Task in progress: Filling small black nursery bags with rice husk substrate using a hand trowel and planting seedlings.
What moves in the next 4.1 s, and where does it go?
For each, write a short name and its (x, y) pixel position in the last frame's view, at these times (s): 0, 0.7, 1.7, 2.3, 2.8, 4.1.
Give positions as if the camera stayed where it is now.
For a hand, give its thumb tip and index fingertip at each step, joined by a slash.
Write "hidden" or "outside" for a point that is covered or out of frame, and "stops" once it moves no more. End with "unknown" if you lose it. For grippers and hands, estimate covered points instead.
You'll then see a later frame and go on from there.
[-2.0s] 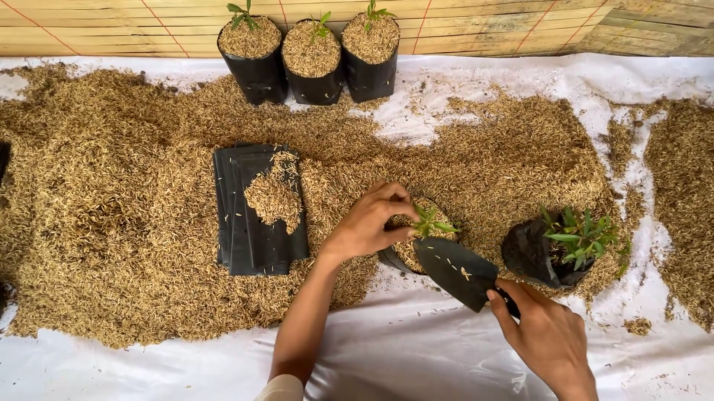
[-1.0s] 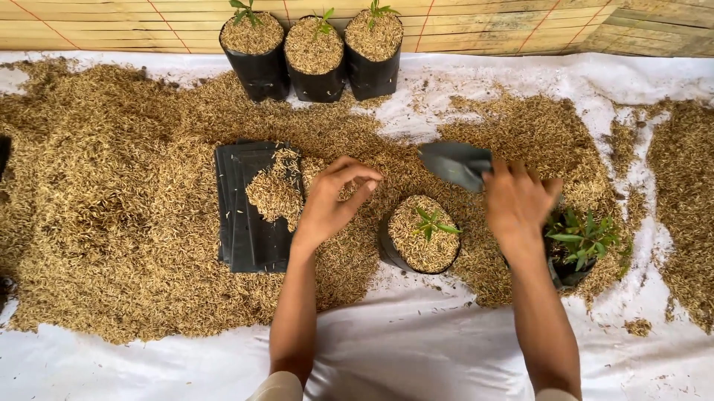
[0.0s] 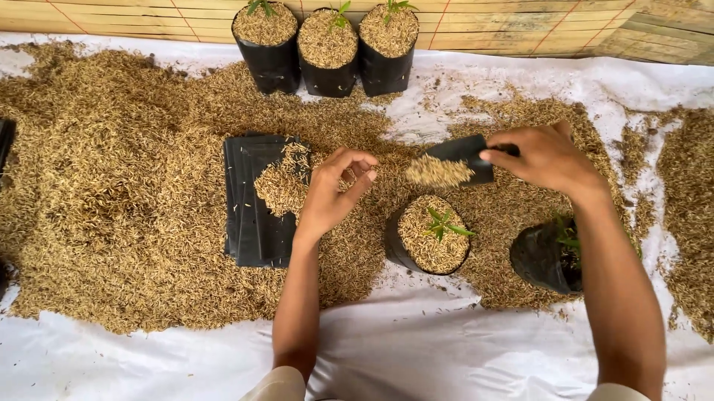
black hand trowel: (471, 159) (523, 209) (482, 247) (482, 289) (477, 296) (484, 238)
left hand: (374, 177)/(378, 163) (425, 211)/(435, 199) (412, 215)/(422, 210) (434, 231)/(435, 228) (416, 226)/(427, 214) (398, 181)/(410, 160)
right hand: (485, 155)/(487, 158) (548, 216)/(563, 213) (503, 275)/(506, 255) (510, 309)/(512, 294) (505, 314)/(506, 297) (507, 258)/(505, 235)

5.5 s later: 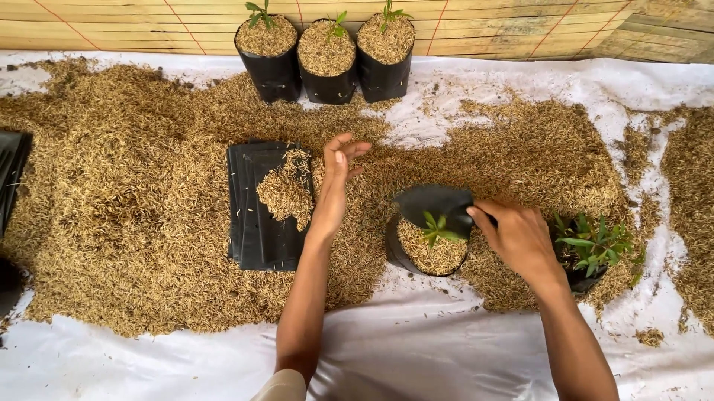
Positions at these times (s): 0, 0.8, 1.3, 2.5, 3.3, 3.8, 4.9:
black hand trowel: (451, 209) (489, 277) (469, 286) stops
husk-filled black nursery bag with seedling: (427, 242) (427, 242) (427, 242) (455, 198) (446, 41) (438, 40) (436, 59)
left hand: (336, 150)/(355, 134) (344, 158)/(351, 146) (360, 233)/(364, 212) (413, 217)/(395, 153) (387, 191)/(368, 134) (380, 188)/(361, 133) (243, 239)/(224, 215)
right hand: (478, 211)/(471, 210) (499, 310)/(524, 280) (457, 287)/(474, 247) (426, 243)/(495, 165) (415, 67)/(478, 41) (408, 76)/(466, 41) (475, 264)/(471, 225)

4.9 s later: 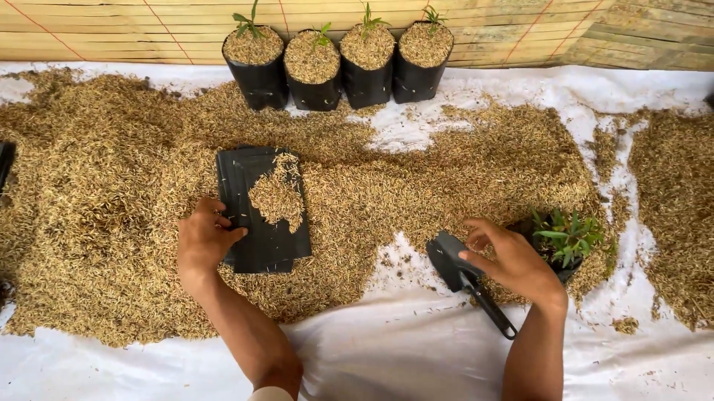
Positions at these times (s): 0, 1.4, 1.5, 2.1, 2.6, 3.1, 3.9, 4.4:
black plastic nursery bag: hidden (280, 205) (336, 208) (437, 242) (428, 257) (442, 252) (413, 265) (419, 271)
left hand: (242, 237)/(224, 214) (277, 211)/(264, 201) (323, 204)/(312, 188) (417, 270)/(420, 225) (388, 244)/(398, 236) (392, 252)/(399, 248) (392, 249)/(399, 250) (398, 259)/(403, 258)
right hand: (465, 251)/(460, 217) (447, 248)/(440, 222) (423, 255)/(414, 216) (437, 234)/(456, 208) (441, 246)/(443, 228) (449, 263)/(464, 251) (427, 288)/(420, 282) (436, 278)/(437, 264)

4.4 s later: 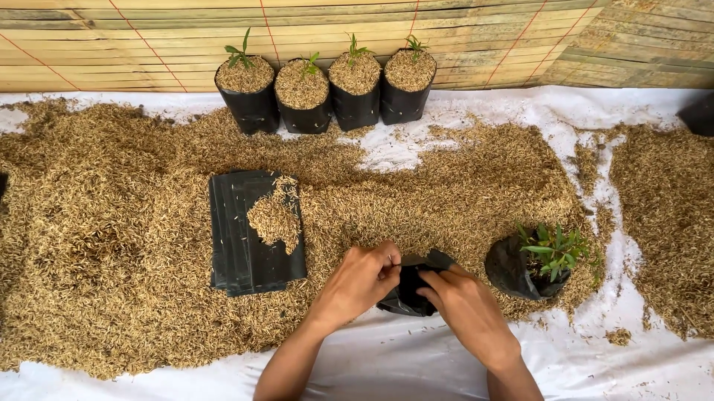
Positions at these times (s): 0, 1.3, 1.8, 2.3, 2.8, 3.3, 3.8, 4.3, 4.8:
black hand trowel: (444, 262) (444, 262) (444, 262) (474, 281) (597, 187) (513, 157) (501, 157) (529, 134) (477, 141)
black plastic nursery bag: (409, 286) (411, 289) (411, 282) (409, 274) (407, 271) (407, 267) stops
left hand: (389, 275)/(394, 274) (394, 276)/(403, 258) (384, 262)/(389, 253) (389, 263)/(389, 232) (375, 262)/(388, 236) (382, 258)/(394, 248) (401, 257)/(388, 239) (379, 257)/(391, 241) (383, 258)/(393, 241)
right hand: (427, 293)/(427, 279) (410, 290)/(417, 305) (454, 312)/(478, 290) (496, 322)/(501, 308) (640, 196)/(639, 187) (550, 159)/(547, 148) (523, 164)/(518, 150) (566, 147)/(551, 138) (518, 139)/(500, 123)

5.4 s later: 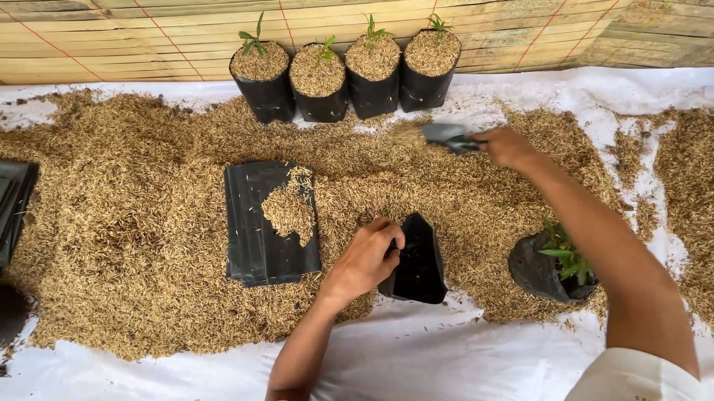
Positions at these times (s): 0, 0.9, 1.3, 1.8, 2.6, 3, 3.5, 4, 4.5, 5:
black hand trowel: (453, 137) (502, 148) (490, 154) (435, 132) (434, 132) (462, 107) (401, 127) (350, 140) (398, 144) (480, 173)
left hand: (391, 255)/(401, 248) (386, 257)/(397, 244) (386, 257)/(398, 244) (391, 262)/(399, 253) (384, 262)/(393, 252) (385, 263)/(393, 253) (387, 263)/(397, 253) (386, 257)/(396, 247) (387, 245)/(396, 236) (388, 237)/(392, 225)
right hand: (487, 147)/(472, 140) (526, 147)/(515, 144) (525, 152)/(513, 138) (454, 134)/(455, 138) (466, 126)/(451, 114) (498, 107)/(488, 92) (433, 127)/(426, 116) (364, 146)/(355, 139) (407, 138)/(414, 134) (497, 160)/(500, 155)

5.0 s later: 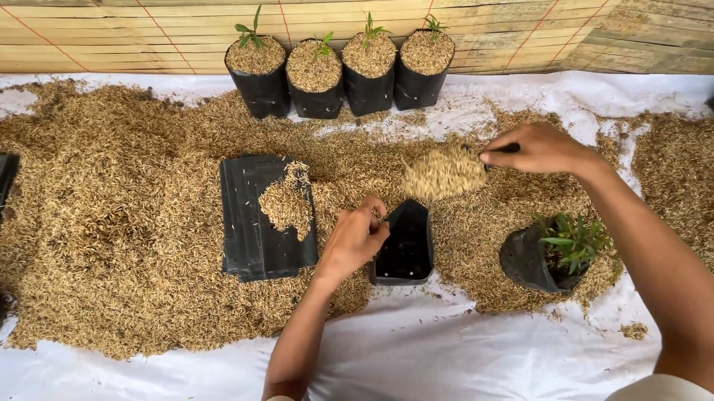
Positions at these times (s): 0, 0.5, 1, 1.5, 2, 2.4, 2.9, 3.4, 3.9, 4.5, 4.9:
black hand trowel: (469, 167) (419, 239) (518, 159) (492, 162) (463, 163) (471, 157) (491, 158) (495, 191) (474, 253) (436, 262) (475, 267)
black plastic nursery bag: (404, 245) (407, 252) (406, 256) (412, 286) (422, 280) (412, 284) (410, 282) (413, 280) (409, 286) (415, 270) (423, 283)
left hand: (382, 229)/(385, 216) (381, 230)/(385, 218) (378, 236)/(385, 228) (393, 265)/(414, 265) (427, 272)/(441, 260) (395, 251)/(400, 232) (405, 246)/(389, 224) (409, 236)/(405, 240) (416, 232)/(411, 238) (407, 235)/(402, 239) (402, 247)/(426, 235)
right hand: (486, 154)/(488, 150) (458, 220)/(447, 205) (544, 151)/(549, 148) (512, 160)/(523, 161) (477, 166)/(483, 162) (487, 157)/(493, 156) (510, 159)/(518, 155) (522, 191)/(526, 181) (502, 251)/(506, 247) (482, 260)/(490, 265) (535, 260)/(533, 253)

